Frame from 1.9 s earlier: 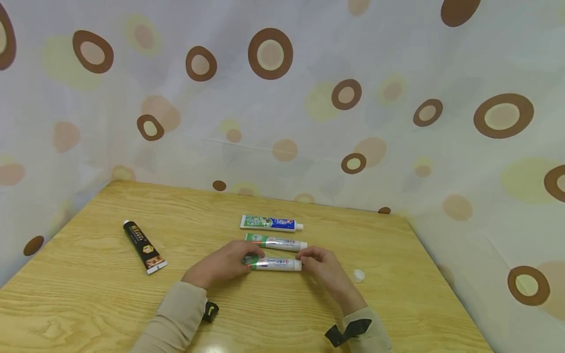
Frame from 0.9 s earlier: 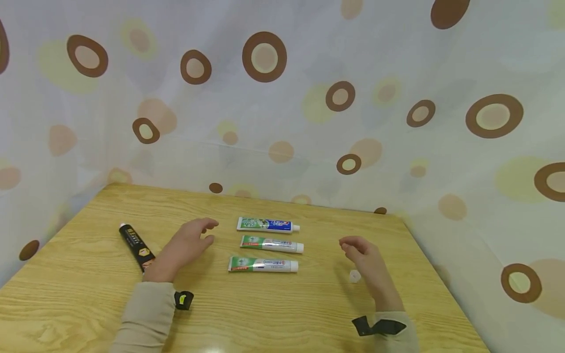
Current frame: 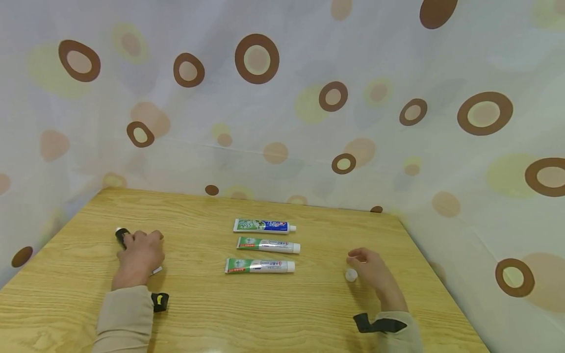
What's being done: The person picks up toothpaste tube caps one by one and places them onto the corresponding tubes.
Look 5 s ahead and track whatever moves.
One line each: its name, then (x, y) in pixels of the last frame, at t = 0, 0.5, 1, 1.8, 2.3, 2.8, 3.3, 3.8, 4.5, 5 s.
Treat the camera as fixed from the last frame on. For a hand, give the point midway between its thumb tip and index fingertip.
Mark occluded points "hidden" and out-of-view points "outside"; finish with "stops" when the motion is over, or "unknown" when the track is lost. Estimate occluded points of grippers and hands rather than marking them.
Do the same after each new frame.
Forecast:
black toothpaste tube: (130, 244) (161, 236) (165, 238) (171, 236) (175, 236) (177, 235) (173, 233) (181, 229) (204, 227) (218, 230)
white toothpaste cap: (351, 276) (350, 276) (350, 273) (350, 271) (350, 271) (350, 272) (350, 273) (344, 266) (334, 253) (324, 247)
left hand: (173, 240) (184, 244) (181, 241) (185, 238) (189, 229) (195, 228) (192, 227) (197, 225) (216, 224) (230, 228)
right hand: (351, 252) (351, 260) (353, 267) (352, 267) (351, 268) (351, 268) (351, 268) (346, 261) (334, 246) (326, 243)

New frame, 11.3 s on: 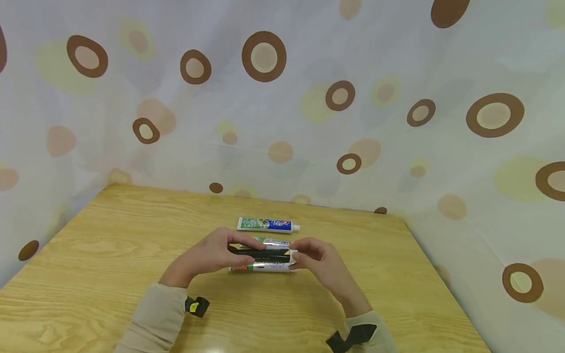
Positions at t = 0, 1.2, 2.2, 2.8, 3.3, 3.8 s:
black toothpaste tube: (260, 255) (262, 256) (262, 264) (265, 277) (266, 283) (267, 289)
white toothpaste cap: (294, 257) (297, 259) (295, 265) (300, 277) (300, 283) (299, 289)
left hand: (267, 252) (270, 253) (263, 263) (264, 277) (265, 284) (264, 289)
right hand: (297, 248) (300, 248) (299, 256) (303, 269) (303, 276) (302, 282)

